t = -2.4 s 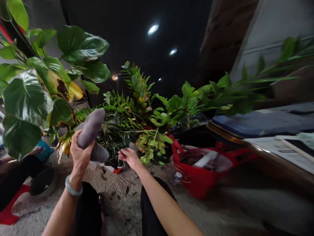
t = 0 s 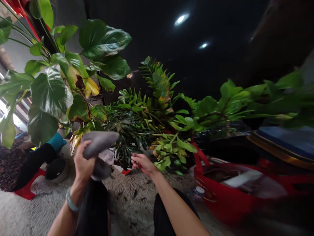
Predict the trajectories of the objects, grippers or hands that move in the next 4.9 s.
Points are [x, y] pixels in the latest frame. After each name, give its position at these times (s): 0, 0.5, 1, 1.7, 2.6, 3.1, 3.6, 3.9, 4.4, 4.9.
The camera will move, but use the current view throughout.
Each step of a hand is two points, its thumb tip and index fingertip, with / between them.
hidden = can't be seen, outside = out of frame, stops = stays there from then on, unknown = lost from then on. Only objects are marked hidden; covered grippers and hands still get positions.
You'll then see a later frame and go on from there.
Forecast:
gray cloth: [98, 147] [93, 148] [101, 161] [98, 133] [124, 162] [133, 159] [127, 162] [111, 122] [105, 123] [94, 137]
left hand: [95, 155]/[93, 144] [90, 154]/[87, 144] [96, 163]/[93, 154] [102, 141]/[93, 130] [116, 165]/[119, 155] [123, 165]/[132, 154] [118, 168]/[126, 158] [109, 132]/[106, 122] [102, 133]/[100, 122] [92, 143]/[87, 135]
right hand: [130, 158]/[130, 157] [129, 158]/[131, 158] [130, 156]/[133, 156] [130, 154]/[133, 154] [130, 156]/[132, 157] [132, 156]/[135, 159] [131, 160]/[136, 163] [130, 158]/[133, 161] [132, 160]/[135, 162] [135, 157]/[137, 160]

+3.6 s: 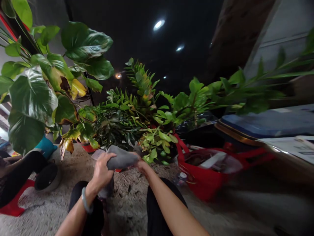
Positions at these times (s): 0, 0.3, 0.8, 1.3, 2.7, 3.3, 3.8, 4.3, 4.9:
gray cloth: [118, 159] [100, 122] [93, 123] [84, 138] [119, 155] [100, 162] [93, 167] [98, 169] [99, 160]
left hand: [109, 166]/[116, 155] [98, 132]/[95, 122] [91, 134]/[89, 123] [82, 145]/[77, 137] [113, 161]/[119, 149] [94, 168]/[95, 155] [88, 170]/[87, 160] [93, 168]/[95, 160] [94, 161]/[94, 152]

